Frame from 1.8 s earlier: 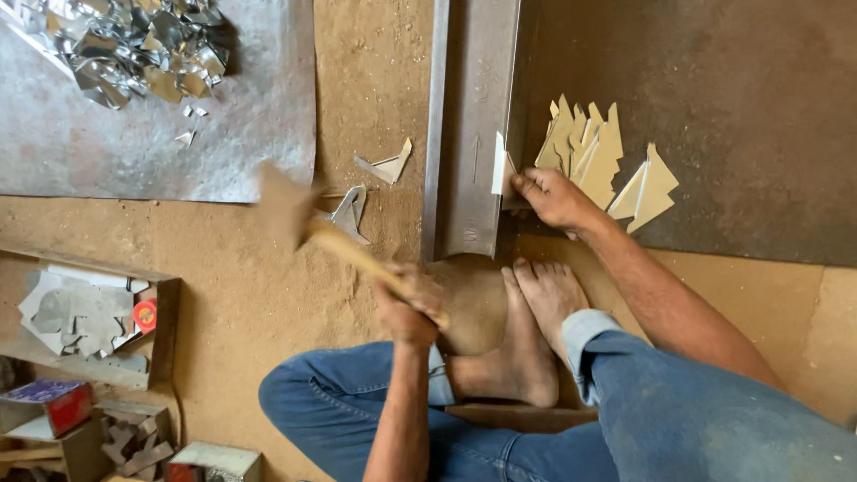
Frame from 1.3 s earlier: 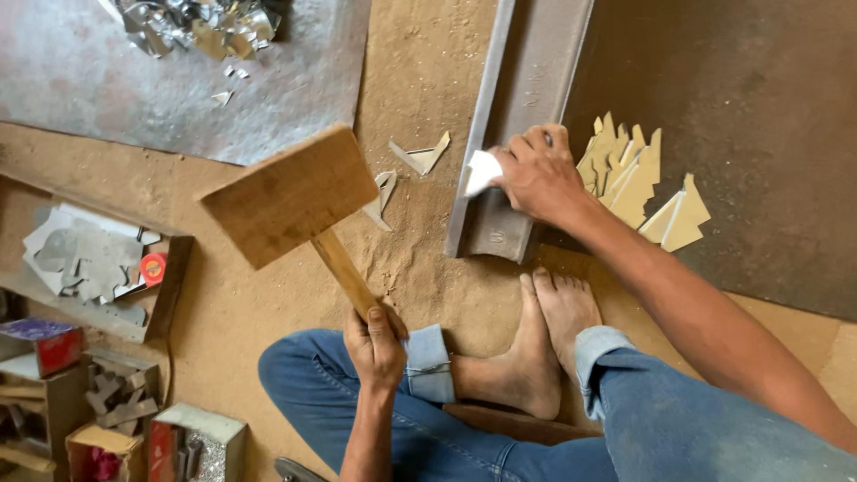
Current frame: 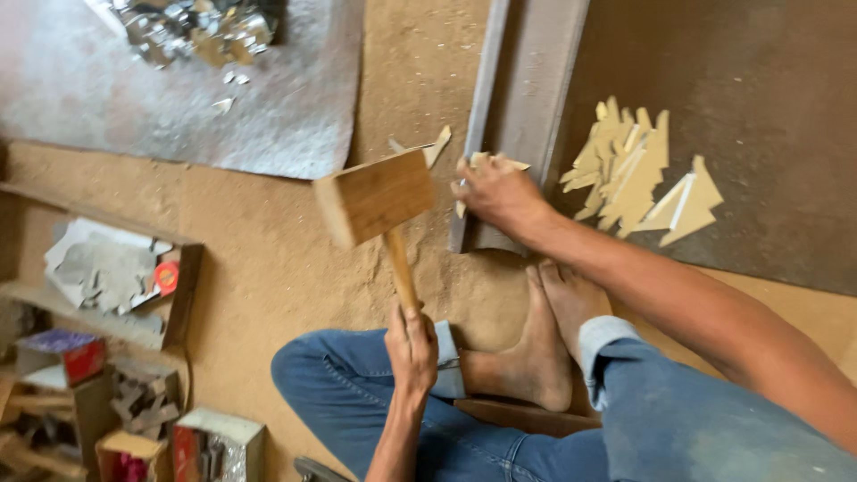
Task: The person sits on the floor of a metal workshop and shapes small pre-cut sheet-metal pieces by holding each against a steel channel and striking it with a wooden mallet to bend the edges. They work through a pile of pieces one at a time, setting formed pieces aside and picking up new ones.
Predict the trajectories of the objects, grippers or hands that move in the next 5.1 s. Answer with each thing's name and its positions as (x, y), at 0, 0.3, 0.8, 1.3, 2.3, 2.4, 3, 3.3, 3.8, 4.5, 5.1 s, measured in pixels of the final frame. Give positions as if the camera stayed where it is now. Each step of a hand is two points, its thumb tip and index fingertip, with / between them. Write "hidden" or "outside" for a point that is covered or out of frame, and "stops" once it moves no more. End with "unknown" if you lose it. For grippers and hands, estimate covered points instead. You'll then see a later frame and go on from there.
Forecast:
wooden mallet: (378, 198) (364, 205) (500, 151) (462, 160) (111, 346) (115, 348) (324, 182) (433, 167) (294, 199) (377, 198) (463, 198)
angular sheet-metal piece: (477, 169) (554, 150) (557, 158) (554, 159) (533, 189) (532, 189) (538, 179) (544, 174) (486, 164) (447, 172) (403, 178)
left hand: (410, 306)/(419, 302) (422, 324)/(432, 314) (472, 285)/(471, 284) (456, 284)/(459, 286) (337, 397)/(354, 333) (335, 399)/(353, 334) (399, 291)/(423, 299) (433, 278)/(446, 296) (411, 284)/(408, 282) (424, 300)/(415, 298) (479, 302)/(465, 302)
right hand: (483, 186)/(462, 170) (573, 145)/(569, 131) (581, 150)/(575, 142) (579, 151)/(573, 143) (536, 185)/(572, 149) (538, 186)/(568, 159) (544, 174)/(570, 170) (548, 172)/(558, 173) (514, 177)/(508, 164) (482, 193)/(474, 167) (714, 223)/(681, 202)

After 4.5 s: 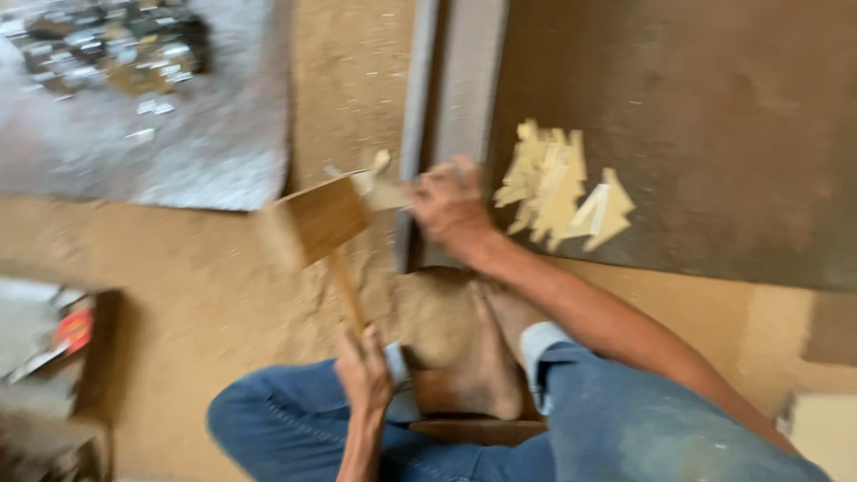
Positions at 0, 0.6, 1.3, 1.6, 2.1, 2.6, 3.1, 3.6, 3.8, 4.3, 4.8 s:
wooden mallet: (316, 222) (403, 217) (403, 218) (306, 215) (292, 193) (238, 242) (401, 191) (227, 229) (330, 188) (354, 186) (387, 216)
angular sheet-metal piece: (386, 193) (339, 202) stops
angular sheet-metal piece: (611, 210) (609, 215) (517, 186) (482, 190) (477, 189) (477, 186) (481, 193) (416, 186) (418, 186) (414, 192) (480, 180)
left hand: (371, 322)/(363, 321) (427, 318)/(413, 320) (421, 321)/(411, 320) (381, 342)/(389, 332) (380, 324)/(393, 307) (377, 329)/(397, 311) (391, 297)/(407, 308) (328, 338)/(335, 338) (361, 308)/(359, 309) (367, 305)/(361, 291) (411, 320)/(408, 321)
right hand: (420, 211)/(410, 186) (629, 226)/(600, 208) (526, 194)/(521, 182) (489, 193)/(488, 179) (485, 194)/(484, 180) (485, 194)/(489, 202) (483, 192)/(484, 214) (422, 193)/(432, 166) (431, 194)/(442, 172) (445, 186)/(440, 165) (491, 171)/(493, 164)

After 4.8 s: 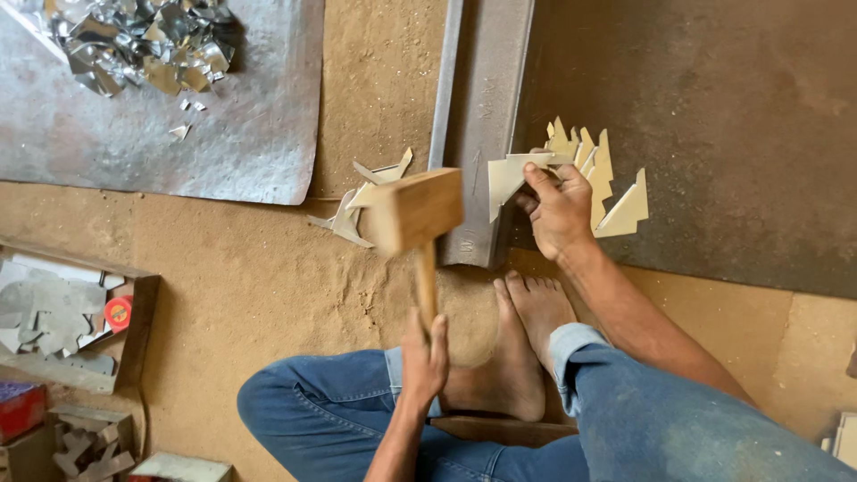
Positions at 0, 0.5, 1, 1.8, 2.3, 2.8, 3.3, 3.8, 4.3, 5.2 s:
wooden mallet: (415, 212) (150, 393) (397, 192) (317, 175) (323, 223) (395, 180) (333, 219) (436, 216) (431, 227) (263, 231)
angular sheet-metal piece: (509, 178) (513, 179) (513, 179) (509, 180) (491, 171) (442, 182) (405, 184) (393, 208) stops
angular sheet-metal piece: (627, 209) (627, 209) (627, 209) (627, 209) (627, 209) (627, 209) (627, 209) (632, 216) (584, 212) (513, 197)
left hand: (436, 313)/(433, 315) (429, 333)/(424, 312) (420, 324)/(434, 326) (374, 278)/(401, 281) (370, 323)/(381, 326) (404, 287)/(397, 283) (389, 319)/(385, 321) (457, 317)/(442, 318) (448, 328)/(438, 331) (409, 335)/(416, 315)
right hand: (521, 169)/(523, 162) (535, 172)/(533, 171) (533, 171)/(534, 171) (522, 169)/(536, 167) (503, 178)/(506, 179) (476, 201)/(475, 192) (449, 213)/(441, 179) (641, 238)/(631, 202) (585, 220)/(580, 211) (521, 202)/(517, 186)

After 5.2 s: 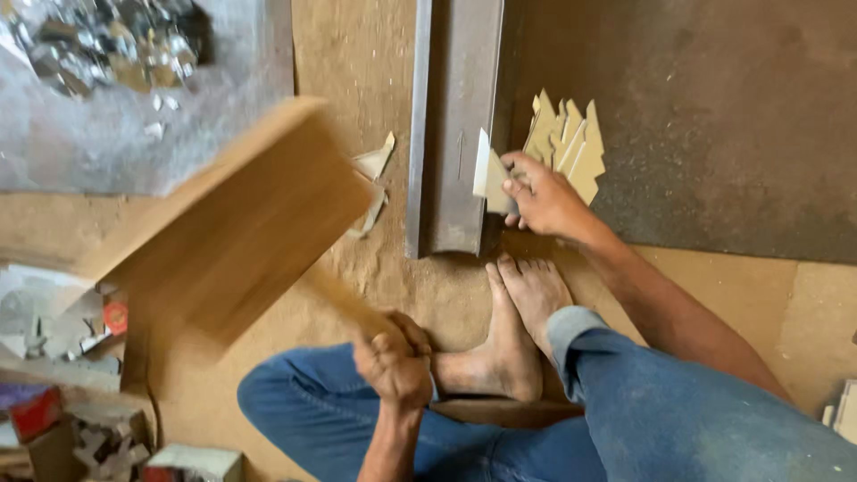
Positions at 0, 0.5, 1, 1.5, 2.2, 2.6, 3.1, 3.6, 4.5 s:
wooden mallet: (234, 230) (227, 290) (349, 173) (294, 218) (381, 172) (306, 233) (113, 383) (165, 380) (298, 239)
angular sheet-metal piece: (493, 178) (490, 174) (495, 178) (416, 165) (427, 173) (428, 151) (498, 155) stops
left hand: (391, 326)/(399, 305) (390, 325)/(406, 308) (395, 281)/(422, 289) (351, 317)/(368, 317) (389, 284)/(394, 286) (378, 333)/(394, 333) (368, 389)/(394, 340) (387, 357)/(417, 318) (403, 307)/(420, 297)
right hand: (504, 182)/(500, 165) (504, 183)/(510, 196) (499, 183)/(499, 199) (454, 174)/(456, 156) (459, 163)/(456, 154) (445, 168)/(435, 152) (523, 146)/(517, 136) (522, 146)/(517, 137) (506, 148)/(529, 144)

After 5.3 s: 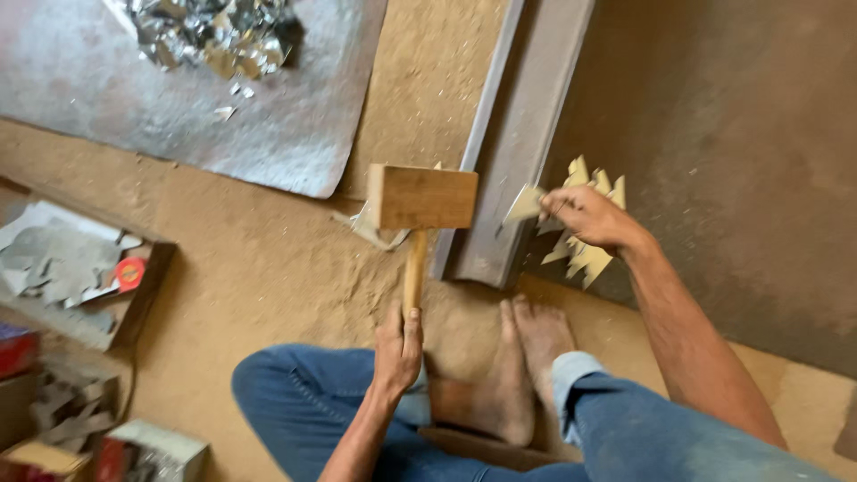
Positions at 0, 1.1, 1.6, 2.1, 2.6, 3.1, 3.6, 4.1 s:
wooden mallet: (423, 198) (346, 239) (455, 228) (449, 243) (443, 225) (440, 182) (467, 184) (334, 192)
angular sheet-metal piece: (525, 205) (429, 210) (379, 237) stops
angular sheet-metal piece: hidden hidden (597, 238) (597, 237) (532, 213) (528, 211) (526, 211) (522, 206)
left hand: (418, 304)/(420, 312) (388, 342)/(396, 337) (458, 329)/(447, 331) (451, 347)/(439, 346) (445, 330)/(436, 324) (460, 303)/(448, 301) (448, 310)/(445, 311) (404, 292)/(429, 302)
right hand: (537, 195)/(541, 208) (464, 232)/(469, 202) (623, 256)/(600, 231) (615, 269)/(619, 241) (536, 216)/(535, 213) (535, 216)/(536, 205) (536, 220)/(535, 211) (528, 222)/(531, 239)

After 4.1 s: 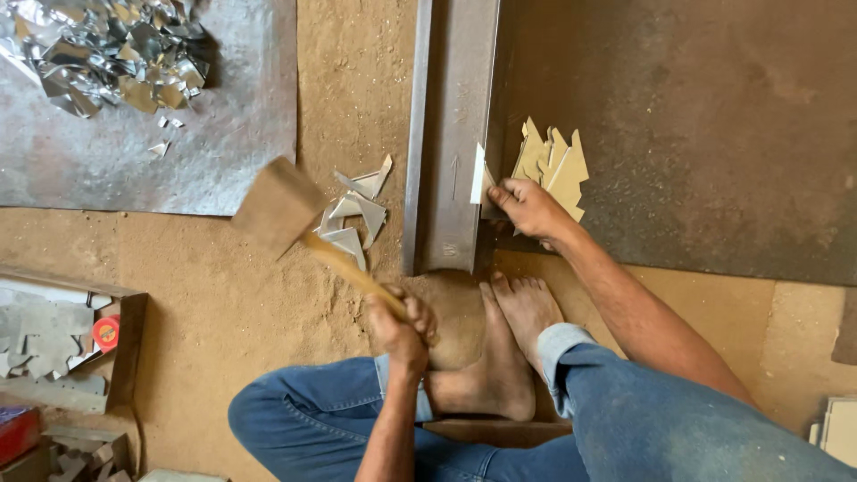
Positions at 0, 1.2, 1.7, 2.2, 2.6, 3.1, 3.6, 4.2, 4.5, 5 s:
wooden mallet: (280, 208) (381, 188) (323, 235) (196, 355) (97, 390) (121, 274) (211, 257) (233, 216) (345, 193) (285, 263)
angular sheet-metal piece: (482, 178) (432, 187) (478, 174) (488, 179) (489, 180) (484, 182) (482, 189) (429, 183) (428, 182) (385, 214)
left hand: (377, 293)/(405, 297) (383, 300)/(380, 306) (386, 336)/(388, 336) (411, 327)/(411, 319) (369, 345)/(383, 331) (339, 352)/(336, 340) (399, 297)/(395, 294) (353, 304)/(343, 298) (389, 289)/(378, 286) (374, 335)/(366, 333)
right hand: (491, 192)/(499, 209) (448, 188)/(451, 173) (488, 165)/(483, 155) (516, 166)/(509, 159) (515, 167)/(508, 160) (492, 172)/(512, 173) (493, 178)/(510, 170) (448, 196)/(447, 184) (457, 201)/(456, 194) (425, 219)/(420, 184)

